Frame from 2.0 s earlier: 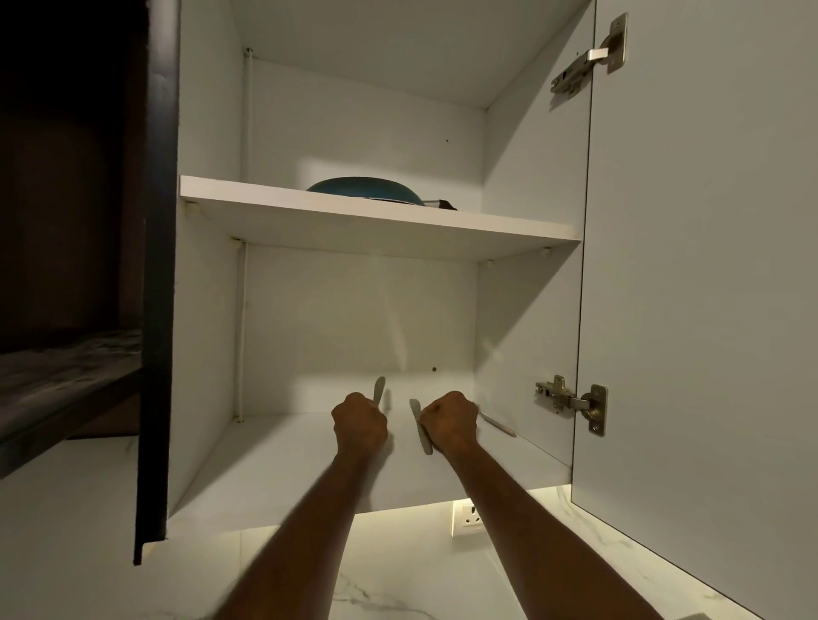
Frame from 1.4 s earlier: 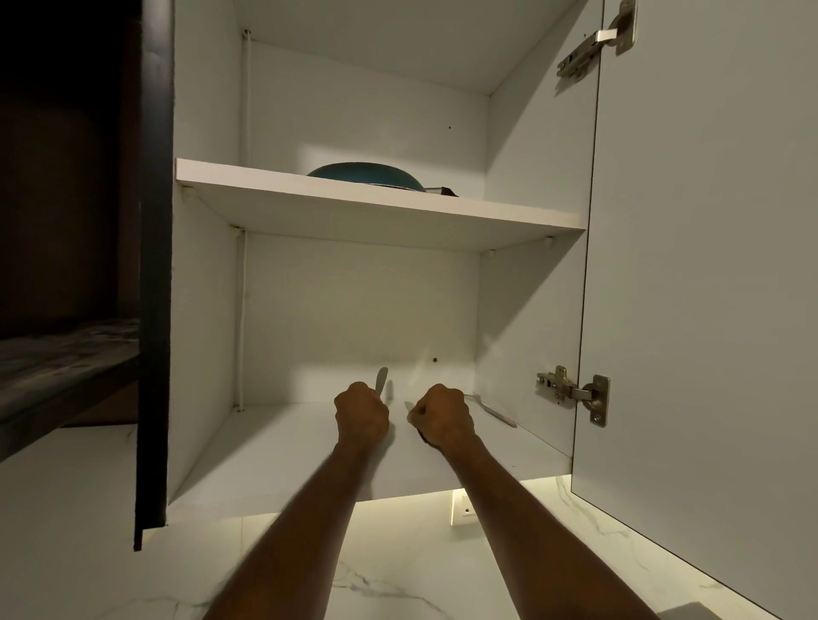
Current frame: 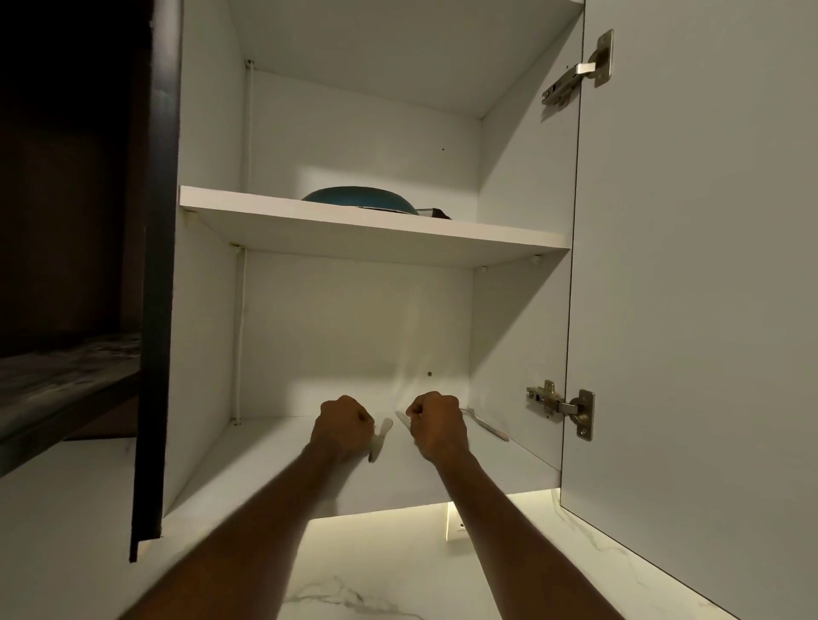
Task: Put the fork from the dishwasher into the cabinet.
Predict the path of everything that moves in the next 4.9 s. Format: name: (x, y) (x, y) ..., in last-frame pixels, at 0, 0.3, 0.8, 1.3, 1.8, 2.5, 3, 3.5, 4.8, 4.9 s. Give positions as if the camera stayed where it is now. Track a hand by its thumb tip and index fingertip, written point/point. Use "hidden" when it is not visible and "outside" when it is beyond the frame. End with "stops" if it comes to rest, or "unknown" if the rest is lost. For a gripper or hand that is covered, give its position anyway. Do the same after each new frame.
tall brown cabinet door with white inside: (700, 294) (700, 294) (700, 294) (700, 294) (700, 294) (700, 294) (700, 294) (700, 294) (578, 141) (515, 155)
left hand: (366, 427)/(367, 427) (388, 439)/(377, 458) (384, 427)/(375, 443) (378, 440)/(370, 440) (373, 420)/(352, 405) (377, 486)/(358, 458) outside/(813, 507) unknown
right hand: (420, 416)/(410, 415) (413, 431)/(404, 424) (410, 426)/(405, 426) (390, 441)/(397, 461) (381, 450)/(394, 430) (429, 498)/(450, 445) outside unknown

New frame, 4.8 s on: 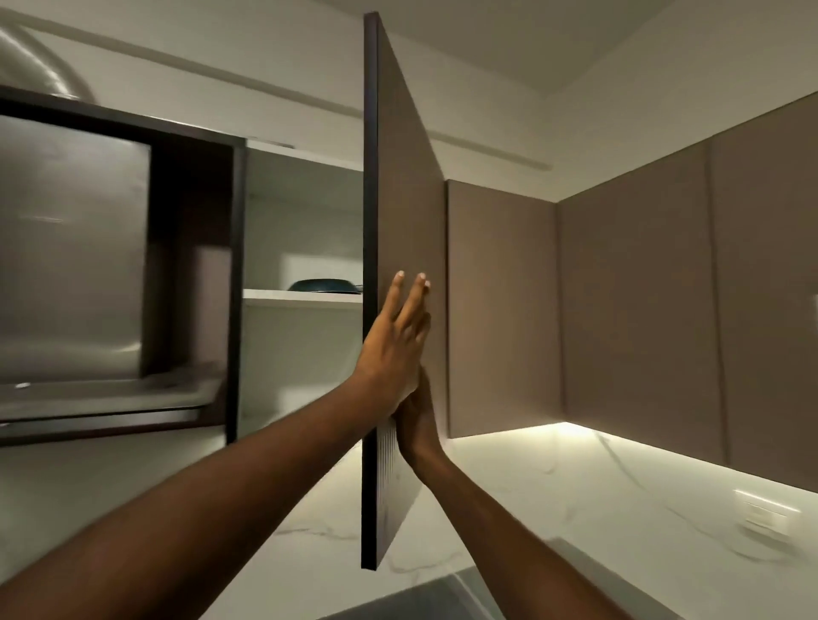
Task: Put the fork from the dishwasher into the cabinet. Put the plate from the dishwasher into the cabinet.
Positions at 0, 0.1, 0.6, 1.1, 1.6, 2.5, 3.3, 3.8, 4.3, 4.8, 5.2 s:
tall brown cabinet door with white inside: (403, 294) (387, 296) (356, 303) (348, 303) (338, 304) (338, 304) hidden hidden hidden hidden hidden
left hand: (425, 357)/(431, 304) (389, 348)/(391, 298) (310, 346)/(304, 305) (295, 366)/(284, 332) (291, 374)/(280, 342) (327, 561)/(332, 507) outside outside outside outside outside
right hand: (398, 372)/(401, 355) (359, 379)/(384, 348) (304, 381)/(326, 341) (301, 387)/(314, 350) (298, 386)/(313, 353) (389, 556)/(386, 506) outside unknown

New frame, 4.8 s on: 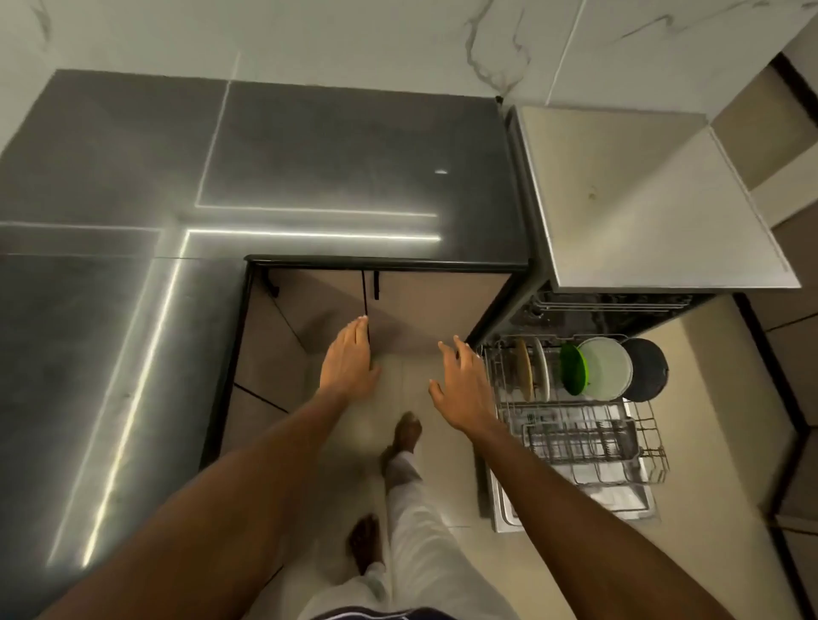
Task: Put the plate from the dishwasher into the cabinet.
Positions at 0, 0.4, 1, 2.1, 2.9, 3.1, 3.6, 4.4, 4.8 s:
brown cabinet door with black handle: (428, 307) (428, 307) (435, 307) (478, 354) (507, 345) (507, 340) (510, 344) (515, 357) (515, 357)
left hand: (373, 365)/(361, 320) (386, 299)/(368, 291) (390, 310)/(378, 304) (444, 369)/(446, 368) (557, 355)/(526, 332) (556, 354)/(530, 331) (556, 354)/(528, 332) (600, 394)/(592, 361) (548, 381)/(533, 363)
right hand: (431, 381)/(445, 343) (410, 319)/(422, 296) (407, 284)/(420, 286) (475, 394)/(501, 382) (540, 391)/(552, 377) (536, 392)/(552, 370) (539, 391)/(552, 369) (666, 407)/(662, 400) (663, 370)/(674, 361)

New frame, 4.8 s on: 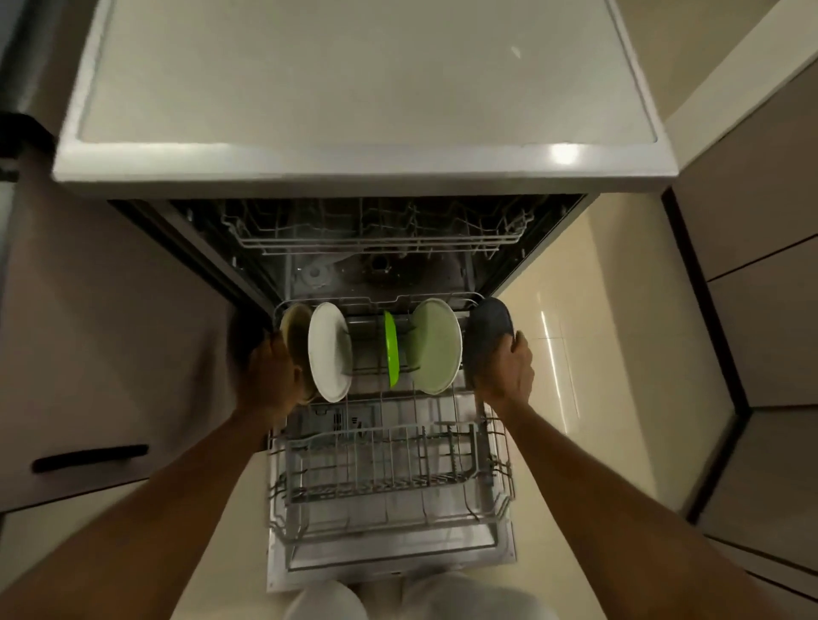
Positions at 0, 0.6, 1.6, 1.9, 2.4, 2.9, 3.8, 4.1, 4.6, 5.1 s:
tan speckled plate: (297, 345) (294, 354) (350, 428) (305, 551) outside hidden outside outside (72, 254) (87, 195)
blue-grey speckled plate: (488, 337) (488, 346) (471, 422) (486, 470) (253, 583) (18, 499) outside (33, 324) (172, 254) (158, 205)
left hand: (294, 375)/(276, 345) (283, 350)/(274, 359) (297, 498)/(351, 427) outside outside unknown
right hand: (483, 350)/(509, 334) (502, 346)/(501, 337) (524, 431)/(514, 426) (481, 526)/(464, 509) outside unknown

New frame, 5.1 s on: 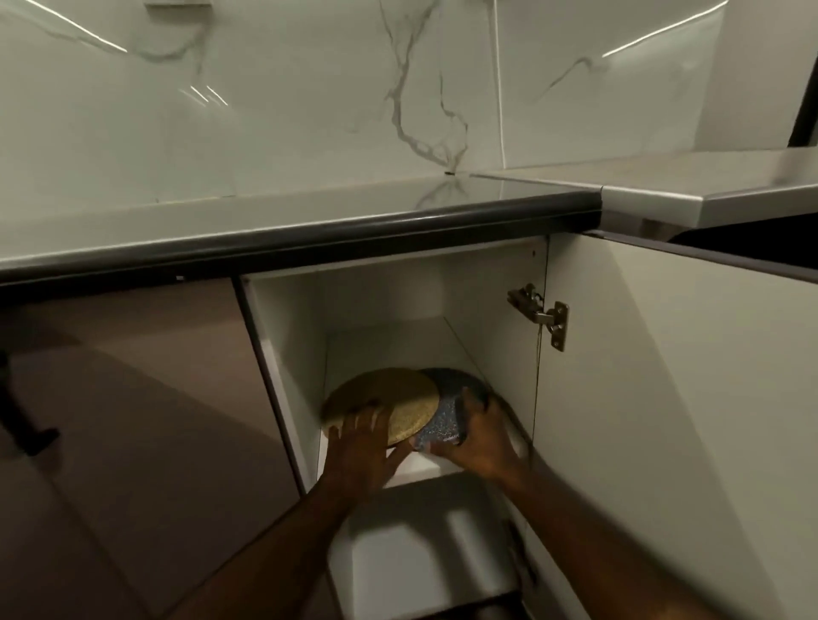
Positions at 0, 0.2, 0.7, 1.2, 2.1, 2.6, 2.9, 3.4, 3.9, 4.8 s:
tan speckled plate: (381, 407) (380, 395) (375, 374) (372, 354) (370, 346) (370, 346) (370, 346) (370, 346) (370, 346) hidden
blue-grey speckled plate: (447, 404) (450, 393) (441, 364) (434, 350) (429, 340) (429, 340) (429, 340) (429, 340) (429, 340) hidden
left hand: (413, 438)/(389, 420) (409, 423)/(392, 396) (405, 402)/(384, 372) (409, 396)/(382, 376) (393, 398)/(372, 391) (386, 404)/(376, 410) (381, 394)/(382, 379) (401, 428)/(389, 406) (401, 429)/(391, 410) outside
right hand: (426, 447)/(463, 391) (425, 434)/(443, 404) (408, 397)/(414, 391) (404, 389)/(422, 364) (405, 388)/(419, 361) (403, 387)/(422, 357) (408, 393)/(424, 386) (412, 417)/(424, 398) (424, 435)/(433, 417) outside

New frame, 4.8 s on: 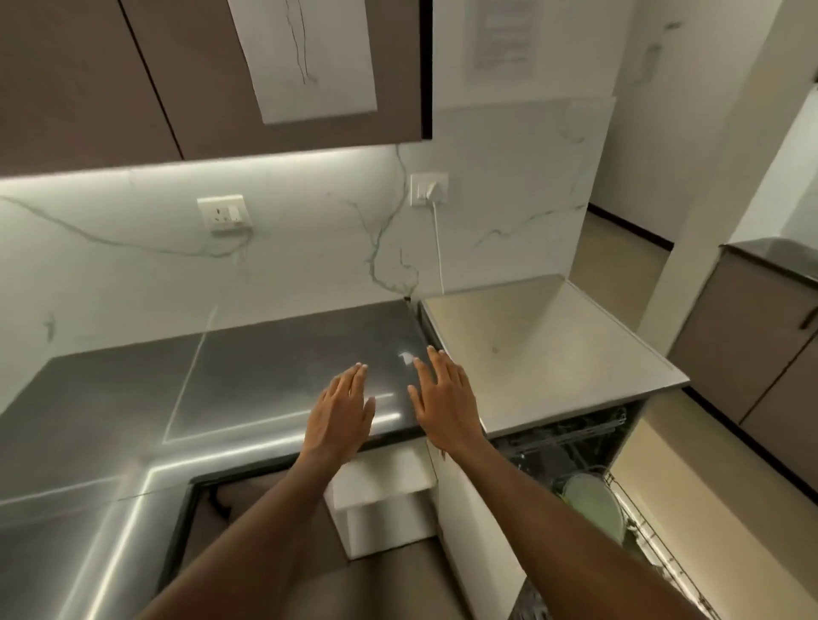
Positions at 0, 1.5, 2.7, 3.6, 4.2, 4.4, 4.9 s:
small white plate: hidden hidden (631, 564) (545, 541) (590, 499) (652, 486) (763, 457)
large pale greenish-white plate: (593, 506) (593, 506) (593, 506) (595, 518) (633, 493) (646, 487) (690, 421)
left hand: (370, 402)/(360, 370) (665, 328)/(623, 263) (615, 504)/(588, 475) (531, 529)/(520, 533) (578, 512)/(568, 506) (624, 507)/(639, 474) (717, 483)/(754, 441)
right hand: (414, 389)/(421, 361) (717, 318)/(692, 270) (667, 481)/(663, 458) (611, 512)/(616, 506) (650, 482)/(646, 479) (672, 469)/(666, 469) (729, 415)/(716, 416)

